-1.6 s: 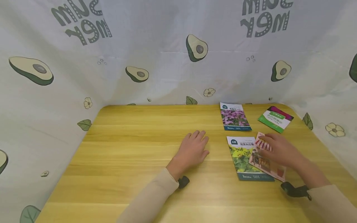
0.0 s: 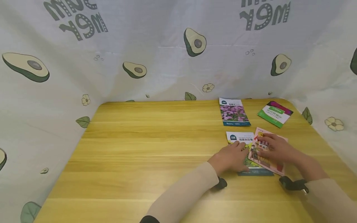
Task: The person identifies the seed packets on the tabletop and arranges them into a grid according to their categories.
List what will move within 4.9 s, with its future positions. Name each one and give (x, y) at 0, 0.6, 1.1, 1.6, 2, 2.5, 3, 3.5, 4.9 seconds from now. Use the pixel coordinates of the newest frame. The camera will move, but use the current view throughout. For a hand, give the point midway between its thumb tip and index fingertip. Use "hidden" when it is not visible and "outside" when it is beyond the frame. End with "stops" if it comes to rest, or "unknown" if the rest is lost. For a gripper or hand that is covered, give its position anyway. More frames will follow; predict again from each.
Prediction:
yellow sunflower seed packet: (248, 152) (246, 152) (245, 152) (233, 153) (226, 150) (225, 150) (223, 151) (214, 149) (183, 149)

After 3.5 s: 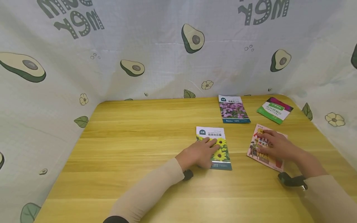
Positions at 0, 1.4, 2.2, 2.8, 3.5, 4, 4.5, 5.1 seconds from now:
yellow sunflower seed packet: (213, 147) (182, 148) (171, 151) (163, 154) (156, 156) hidden hidden (155, 158)
left hand: (225, 154) (196, 157) (183, 161) (174, 164) (166, 166) unknown

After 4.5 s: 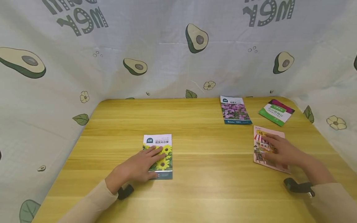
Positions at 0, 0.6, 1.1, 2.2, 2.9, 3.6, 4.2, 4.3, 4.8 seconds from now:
pink cartoon shop seed packet: (271, 148) (271, 149) (271, 149) (264, 149) (255, 149) (249, 149) (244, 149) (242, 149) (235, 149)
right hand: (270, 147) (271, 149) (270, 150) (263, 151) (255, 151) (249, 151) (243, 151) (241, 151) (234, 152)

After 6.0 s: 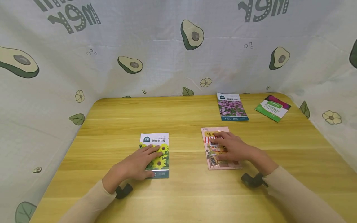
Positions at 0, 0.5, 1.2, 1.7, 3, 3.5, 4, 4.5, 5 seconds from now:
pink cartoon shop seed packet: (220, 147) (216, 148) (208, 149) (202, 149) (196, 153) stops
right hand: (219, 150) (214, 151) (206, 151) (201, 152) (194, 155) (192, 154) (193, 150) (217, 123) (232, 108)

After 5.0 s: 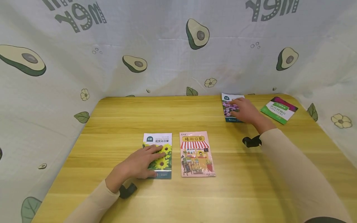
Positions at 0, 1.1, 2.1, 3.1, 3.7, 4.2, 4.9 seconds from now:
purple flower seed packet: (236, 108) (236, 108) (236, 110) (233, 111) (229, 111) (223, 112) (218, 112)
right hand: (237, 109) (237, 111) (239, 114) (236, 114) (231, 115) (225, 115) (220, 115)

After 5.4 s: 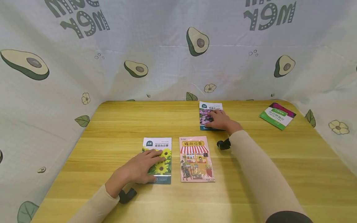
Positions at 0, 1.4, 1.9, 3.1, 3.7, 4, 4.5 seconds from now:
purple flower seed packet: (212, 116) (197, 117) (190, 118) (184, 119) (180, 118) (177, 119) (172, 120)
right hand: (214, 119) (199, 120) (192, 121) (186, 122) (182, 122) (179, 123) (175, 123)

